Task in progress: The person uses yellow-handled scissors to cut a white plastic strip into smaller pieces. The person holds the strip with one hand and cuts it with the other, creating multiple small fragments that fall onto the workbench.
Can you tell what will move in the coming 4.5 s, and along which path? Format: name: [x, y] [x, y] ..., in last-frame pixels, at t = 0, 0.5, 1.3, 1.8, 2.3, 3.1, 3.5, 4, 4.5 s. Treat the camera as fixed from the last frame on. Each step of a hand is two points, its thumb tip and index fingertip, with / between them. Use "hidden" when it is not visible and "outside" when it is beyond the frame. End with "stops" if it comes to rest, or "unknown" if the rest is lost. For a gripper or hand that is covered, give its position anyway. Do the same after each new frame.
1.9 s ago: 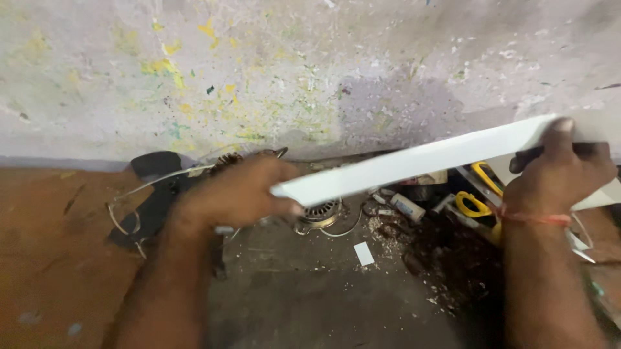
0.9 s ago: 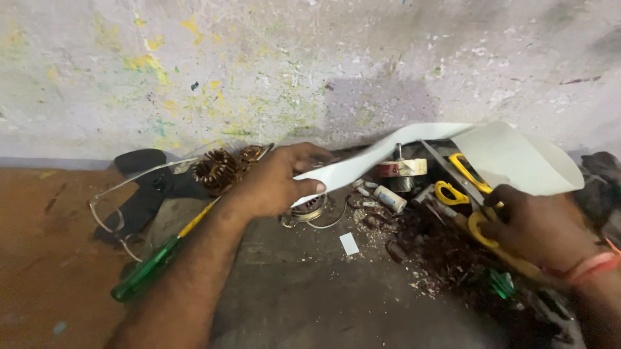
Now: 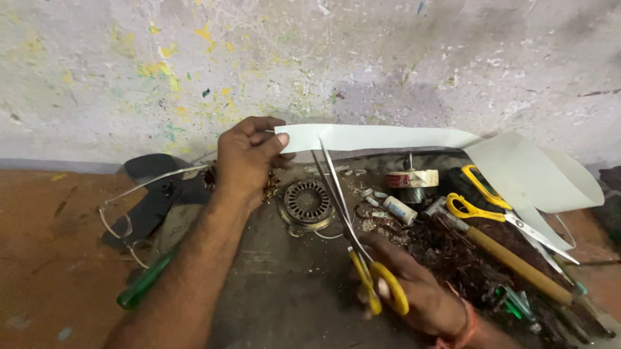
large yellow-handled scissors: [355, 244] [340, 230] [362, 213] [346, 234] [344, 235] [345, 235] [345, 234] [344, 235] [341, 237]
left hand: [285, 138]/[282, 126] [309, 152]/[303, 140] [294, 144]/[288, 133] [307, 153]/[301, 141] [310, 153]/[303, 142] [310, 153]/[303, 142] [310, 152]/[303, 141] [308, 152]/[303, 142] [303, 152]/[302, 151]
right hand: [377, 289]/[354, 235] [353, 280]/[341, 213] [400, 247]/[355, 205] [361, 281]/[345, 214] [355, 287]/[342, 213] [358, 285]/[344, 213] [360, 287]/[344, 215] [356, 286]/[344, 216] [355, 291]/[341, 221]

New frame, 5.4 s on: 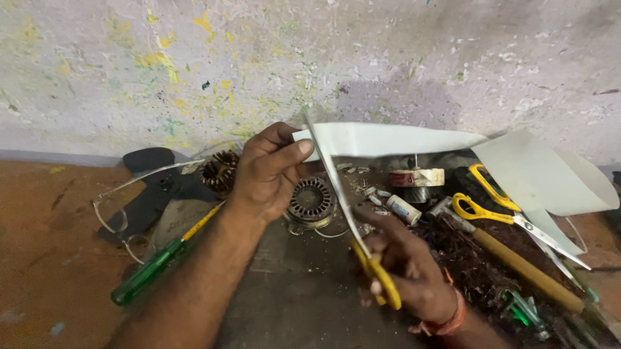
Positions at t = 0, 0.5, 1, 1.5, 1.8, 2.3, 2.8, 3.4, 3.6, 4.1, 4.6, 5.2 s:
long white plastic strip: [388, 140] [391, 172] [370, 133] [380, 122] [383, 125] [384, 125] [385, 123] [385, 123] [385, 124] [384, 121] [385, 132] [389, 141]
large yellow-handled scissors: [353, 231] [395, 196] [347, 240] [351, 228] [351, 233] stops
left hand: [307, 147]/[305, 141] [330, 223]/[353, 214] [282, 130]/[277, 107] [304, 140]/[299, 125] [311, 144]/[305, 131] [316, 146]/[310, 135] [317, 146]/[312, 135] [316, 146]/[311, 136] [316, 146]/[311, 136] [314, 145]/[309, 133] [304, 144]/[303, 140] [306, 145]/[303, 141]
right hand: [370, 282]/[356, 211] [398, 251]/[400, 185] [391, 293]/[348, 228] [372, 276]/[354, 215] [367, 283]/[351, 213] [365, 284]/[351, 214] [363, 284]/[350, 214] [364, 284]/[350, 214] [364, 283]/[351, 215] [361, 279]/[350, 215] [364, 284]/[350, 219] [365, 282]/[350, 222]

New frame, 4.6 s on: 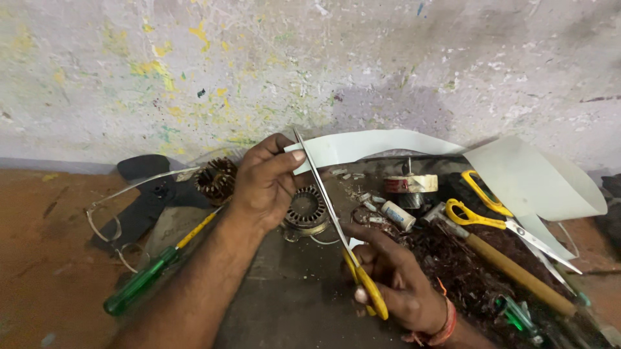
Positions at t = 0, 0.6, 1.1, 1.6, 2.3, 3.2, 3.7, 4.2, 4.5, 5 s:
long white plastic strip: [376, 142] [380, 150] [397, 179] [393, 182] [372, 136] [383, 131] stops
large yellow-handled scissors: [343, 242] [344, 243] [411, 201] [381, 221] [347, 242] stops
left hand: [298, 153]/[297, 150] [300, 155]/[296, 151] [338, 224]/[345, 212] [323, 180]/[326, 169] [288, 144]/[281, 133] [312, 159]/[307, 146] stops
right hand: [358, 293]/[344, 227] [360, 290]/[344, 230] [413, 247]/[411, 188] [389, 272]/[374, 206] [370, 287]/[346, 226] [354, 293]/[348, 220] [354, 292]/[347, 221] [358, 294]/[347, 222] stops

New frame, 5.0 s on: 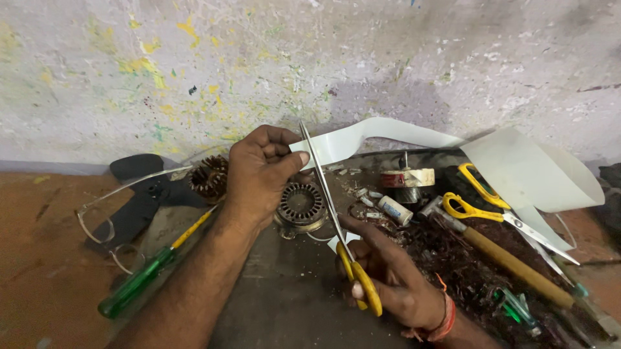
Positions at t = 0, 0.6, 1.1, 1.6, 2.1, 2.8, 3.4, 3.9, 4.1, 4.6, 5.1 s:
long white plastic strip: [376, 127] [374, 129] [372, 145] [382, 198] [390, 181] [369, 123] stops
large yellow-handled scissors: [340, 237] [340, 235] [338, 241] [395, 200] [382, 210] [346, 234] stops
left hand: [305, 154]/[299, 143] [302, 154]/[297, 141] [294, 154]/[294, 149] [327, 201]/[327, 190] [327, 191]/[330, 180] [298, 148]/[290, 134] [305, 155]/[296, 143] stops
right hand: [353, 289]/[343, 219] [353, 286]/[344, 220] [357, 294]/[341, 226] [398, 253]/[396, 187] [391, 265]/[380, 194] [368, 286]/[346, 217] [358, 291]/[344, 219] stops

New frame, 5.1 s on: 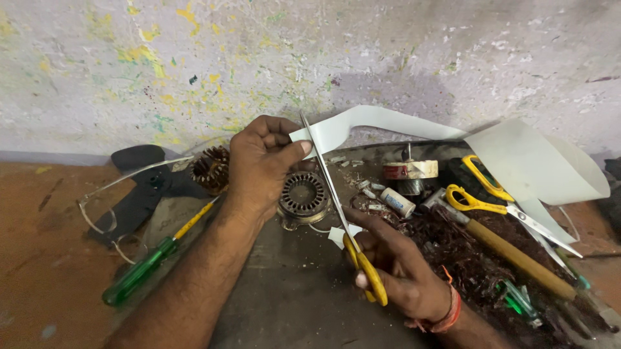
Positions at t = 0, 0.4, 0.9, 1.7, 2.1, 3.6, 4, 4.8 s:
long white plastic strip: [375, 116] [376, 117] [373, 125] [393, 176] [394, 166] [377, 122] stops
large yellow-handled scissors: [344, 226] [346, 227] [343, 230] [385, 199] [388, 196] [339, 226] stops
left hand: [306, 145]/[298, 131] [304, 141]/[300, 133] [295, 144]/[296, 141] [324, 183]/[323, 173] [322, 229]/[347, 217] [301, 141]/[296, 125] [303, 140]/[298, 123] [305, 140]/[301, 123]
right hand: [358, 280]/[344, 211] [359, 279]/[346, 211] [361, 284]/[344, 216] [392, 252]/[384, 189] [396, 248]/[390, 185] [350, 286]/[342, 211] stops

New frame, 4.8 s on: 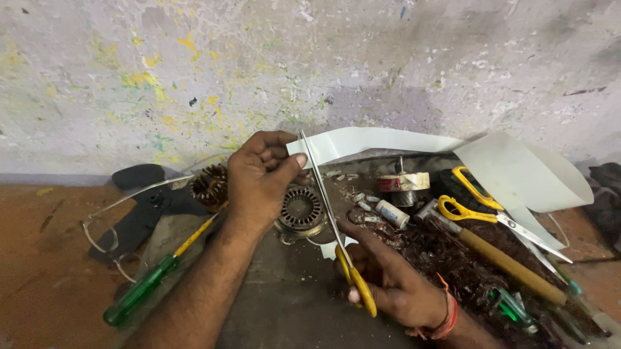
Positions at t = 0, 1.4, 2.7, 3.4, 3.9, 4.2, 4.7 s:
long white plastic strip: [372, 138] [369, 137] [415, 207] [374, 139] stops
large yellow-handled scissors: [337, 238] [338, 241] [380, 210] [344, 236] stops
left hand: [301, 157]/[296, 141] [299, 157]/[293, 141] [326, 207]/[330, 200] [302, 160]/[301, 144] stops
right hand: [349, 300]/[341, 226] [348, 298]/[341, 228] [391, 263]/[376, 196] [362, 287]/[345, 223] [354, 289]/[345, 220] stops

